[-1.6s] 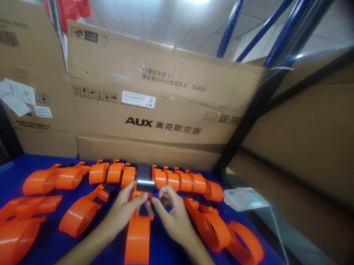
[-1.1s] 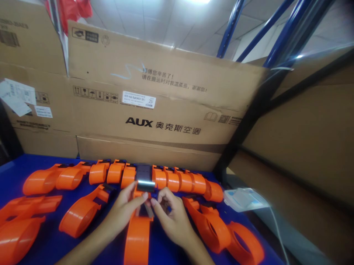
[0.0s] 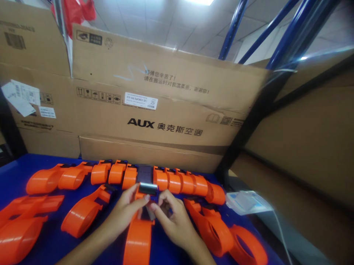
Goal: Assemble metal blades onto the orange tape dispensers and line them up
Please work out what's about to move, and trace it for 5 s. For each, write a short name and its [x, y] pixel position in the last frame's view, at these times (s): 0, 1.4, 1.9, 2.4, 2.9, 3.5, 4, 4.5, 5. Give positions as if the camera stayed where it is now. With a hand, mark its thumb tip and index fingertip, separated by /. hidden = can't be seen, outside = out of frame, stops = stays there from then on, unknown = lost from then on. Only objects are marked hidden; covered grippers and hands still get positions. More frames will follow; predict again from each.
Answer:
orange tape dispenser: [139, 233] [127, 207] [124, 206] [127, 218] [135, 224] [155, 218] [157, 218] [155, 210] [139, 195]
blue plastic side cover: [155, 199] [122, 169] [121, 167] [132, 176] [140, 181] hidden hidden hidden hidden
blue plastic side cover: hidden hidden hidden [151, 187] [160, 193] [151, 193] [152, 194] [158, 194] hidden
left hand: [151, 193]/[151, 190] [126, 172]/[138, 174] [122, 171]/[135, 178] [133, 175]/[141, 173] [142, 182]/[149, 179] [149, 196]/[146, 178] [148, 197]/[147, 178] [148, 202]/[147, 176] [148, 197]/[145, 183]
right hand: [153, 203]/[161, 209] [149, 206]/[145, 196] [140, 223]/[132, 222] [159, 195]/[157, 195] [166, 191]/[165, 180] [158, 198]/[158, 183] [158, 198]/[158, 184] [158, 201]/[159, 182] [149, 212]/[155, 185]

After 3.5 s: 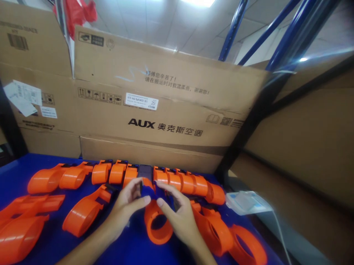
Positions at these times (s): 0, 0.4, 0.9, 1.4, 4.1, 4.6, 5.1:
orange tape dispenser: [156, 217] [158, 217] [156, 210] [140, 194] hidden [63, 217] [63, 217]
orange tape dispenser: [24, 231] [24, 231] [24, 231] [24, 231] [24, 231] [27, 223] [34, 205]
right hand: [159, 198]/[159, 183] [159, 198]/[158, 184] [158, 201]/[160, 181] [149, 212]/[155, 185] [181, 182]/[167, 182] [183, 182]/[167, 182] [171, 189]/[161, 187]

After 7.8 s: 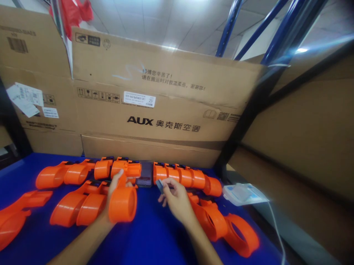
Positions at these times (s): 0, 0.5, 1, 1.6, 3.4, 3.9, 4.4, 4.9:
orange tape dispenser: [122, 197] [136, 213] [139, 215] [140, 214] [119, 195] [118, 197] [132, 206] [145, 219]
metal blade: [160, 185] [160, 178] [162, 177] [162, 178] [130, 162] [129, 162] [141, 168] [144, 174]
left hand: [126, 169]/[126, 181] [140, 177]/[140, 180] [141, 178]/[140, 181] [141, 178]/[141, 183] [120, 163]/[125, 176] [123, 164]/[127, 176] [136, 173]/[137, 177] [148, 184]/[149, 179]
right hand: [162, 182]/[160, 186] [166, 178]/[168, 173] [167, 178]/[167, 174] [166, 179]/[166, 176] [145, 204]/[137, 193] [144, 198]/[141, 191] [156, 186]/[156, 183] [158, 186]/[157, 175]

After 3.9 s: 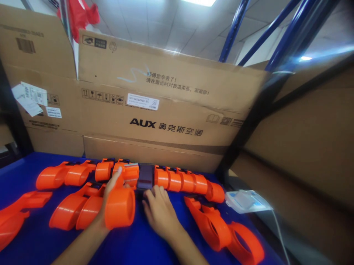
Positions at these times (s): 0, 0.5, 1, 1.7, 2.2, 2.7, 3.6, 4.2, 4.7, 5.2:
orange tape dispenser: [121, 201] [135, 211] [148, 226] [146, 228] [144, 228] [143, 227] [142, 226] [142, 227] [143, 228] [140, 240]
metal blade: [132, 164] [144, 171] [146, 177] [150, 186] [150, 185] [149, 183] [147, 182] [147, 182] [148, 183] hidden
black plastic strip: hidden [159, 187] [156, 185] [153, 189] [150, 188] [149, 187] [147, 186] [147, 186] [148, 187] [154, 194]
blue plastic side cover: hidden hidden hidden hidden hidden hidden [167, 182] [157, 194] [156, 194] [160, 202]
left hand: [125, 167]/[129, 178] [138, 176]/[139, 180] [150, 188]/[151, 182] [154, 195]/[153, 186] [152, 192]/[151, 185] [152, 191]/[150, 185] [151, 189]/[150, 184] [151, 189]/[149, 184] [152, 192]/[150, 186] [157, 201]/[156, 184]
right hand: [145, 202]/[142, 194] [157, 190]/[157, 187] [160, 190]/[160, 178] [158, 194]/[154, 184] [162, 191]/[160, 179] [187, 242]/[183, 227] [166, 182]/[161, 188] [157, 193]/[160, 197] [155, 197]/[160, 203] [164, 192]/[159, 182]

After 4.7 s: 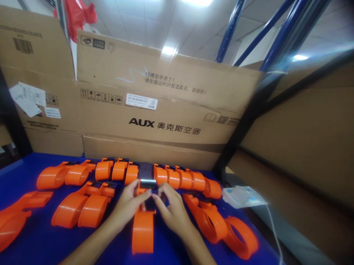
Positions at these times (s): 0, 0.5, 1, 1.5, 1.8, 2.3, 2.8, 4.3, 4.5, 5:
orange tape dispenser: [143, 225] [141, 235] [144, 232] [135, 207] [130, 202] [136, 205] [144, 213] [154, 211] [153, 208] [139, 191]
black plastic strip: [148, 185] [154, 191] hidden hidden hidden hidden hidden hidden hidden hidden
blue plastic side cover: [155, 191] [160, 199] [152, 192] [133, 171] [124, 167] [127, 170] [137, 175] hidden hidden hidden
blue plastic side cover: hidden hidden hidden hidden hidden hidden [163, 191] [153, 188] [156, 190] hidden
left hand: [152, 189]/[150, 184] [156, 198]/[155, 182] [159, 196]/[161, 185] [136, 172]/[146, 174] [125, 168]/[141, 170] [129, 171]/[137, 173] [139, 178]/[147, 177] [149, 189]/[147, 174] [148, 191]/[145, 174] [150, 193]/[146, 177]
right hand: [155, 194]/[159, 200] [164, 189]/[158, 180] [157, 188]/[161, 186] [158, 188]/[153, 188] [137, 232]/[128, 228] [147, 211]/[143, 211] [158, 189]/[159, 189] [158, 195]/[158, 183] [157, 198]/[159, 182] [149, 211]/[154, 185]

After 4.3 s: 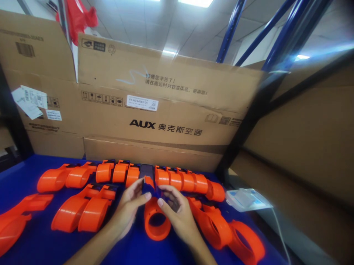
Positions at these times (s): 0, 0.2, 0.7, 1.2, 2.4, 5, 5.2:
orange tape dispenser: [156, 215] [156, 212] [141, 192] [141, 193] [157, 203] [115, 230] [115, 230]
blue plastic side cover: [154, 191] [158, 193] hidden hidden [172, 183] hidden hidden
left hand: [151, 192]/[148, 177] [149, 194]/[146, 176] [151, 196]/[147, 180] [151, 196]/[146, 183] [160, 213]/[155, 181] unknown
right hand: [160, 199]/[160, 186] [158, 202]/[160, 185] [150, 215]/[155, 188] [150, 216]/[155, 188] [175, 190]/[166, 194] [138, 196]/[135, 194] [144, 175]/[139, 171]

